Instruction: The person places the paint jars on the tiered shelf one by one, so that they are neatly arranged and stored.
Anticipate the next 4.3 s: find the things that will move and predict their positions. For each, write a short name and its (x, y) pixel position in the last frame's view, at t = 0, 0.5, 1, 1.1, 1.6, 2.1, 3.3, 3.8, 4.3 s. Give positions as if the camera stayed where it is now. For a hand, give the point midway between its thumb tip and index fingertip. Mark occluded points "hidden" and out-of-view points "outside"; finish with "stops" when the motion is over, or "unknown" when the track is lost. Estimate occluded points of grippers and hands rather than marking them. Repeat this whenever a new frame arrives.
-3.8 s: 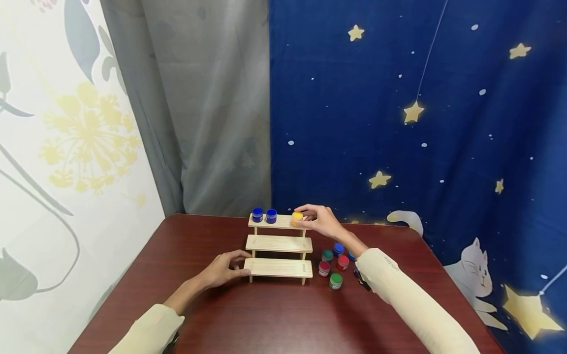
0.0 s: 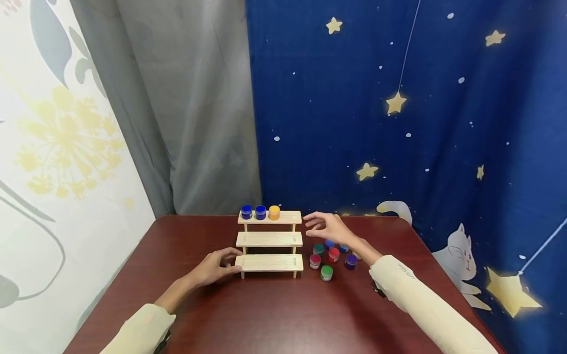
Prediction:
light green paint jar: (327, 272) (327, 272) (327, 272) (327, 272) (327, 272) (327, 272) (329, 268) (325, 255) (315, 241)
right hand: (300, 227) (316, 239) (321, 250) (323, 252) (325, 265) (323, 274) (325, 269) (320, 256) (310, 241)

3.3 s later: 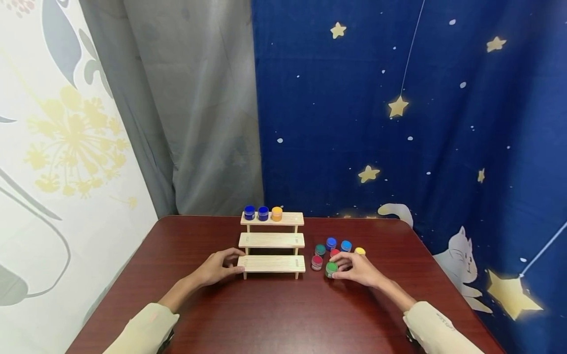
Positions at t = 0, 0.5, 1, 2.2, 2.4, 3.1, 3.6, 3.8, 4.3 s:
light green paint jar: (331, 269) (328, 257) (318, 242) (295, 216) (293, 215) stops
right hand: (327, 270) (322, 257) (313, 242) (290, 216) (288, 214) (286, 213) (291, 213) (294, 214) (304, 223)

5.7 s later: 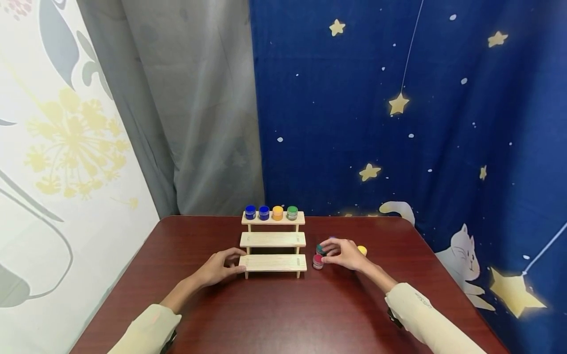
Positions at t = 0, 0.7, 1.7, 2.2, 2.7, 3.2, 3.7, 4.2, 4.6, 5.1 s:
dark red paint jar: (318, 261) (319, 261) (319, 267) (321, 261) (315, 250) (299, 243) (279, 237) (259, 235) (250, 235) (247, 235)
right hand: (317, 254) (314, 262) (314, 269) (315, 262) (309, 251) (291, 244) (272, 239) (251, 237) (242, 236) (239, 235)

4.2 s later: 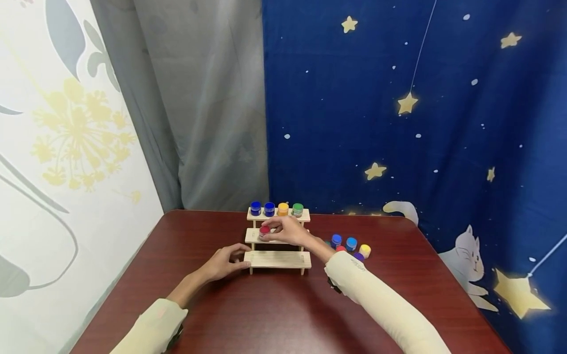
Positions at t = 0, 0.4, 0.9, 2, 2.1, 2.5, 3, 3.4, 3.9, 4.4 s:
dark red paint jar: (265, 232) (256, 231) stops
right hand: (257, 233) (248, 232) (245, 232) (270, 237) (273, 236) (285, 238) (298, 238) (308, 240) (327, 242) (344, 247)

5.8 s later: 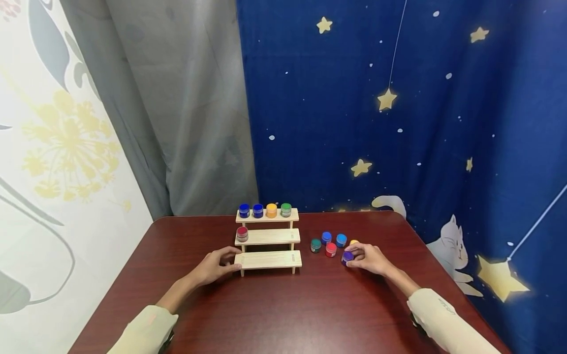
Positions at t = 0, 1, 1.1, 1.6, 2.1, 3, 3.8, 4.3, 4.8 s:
purple paint jar: (347, 258) (342, 251) (341, 249) (328, 241) (314, 235) (286, 231) (266, 232) (259, 232) (256, 233)
right hand: (342, 258) (336, 252) (334, 250) (321, 241) (308, 235) (279, 231) (258, 233) (251, 233) (248, 234)

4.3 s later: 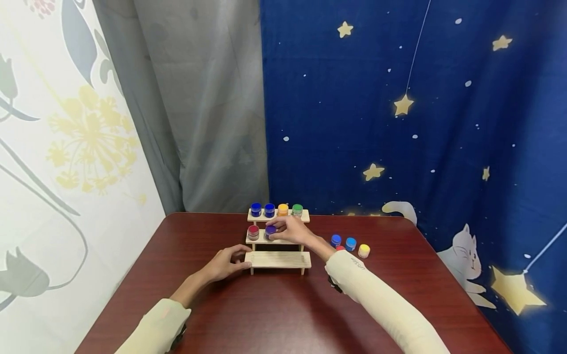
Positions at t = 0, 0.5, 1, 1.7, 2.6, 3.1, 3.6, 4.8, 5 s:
right hand: (262, 233) (259, 233) (263, 233) (279, 233) (299, 235) (313, 236) (328, 240) (333, 256) (332, 258)

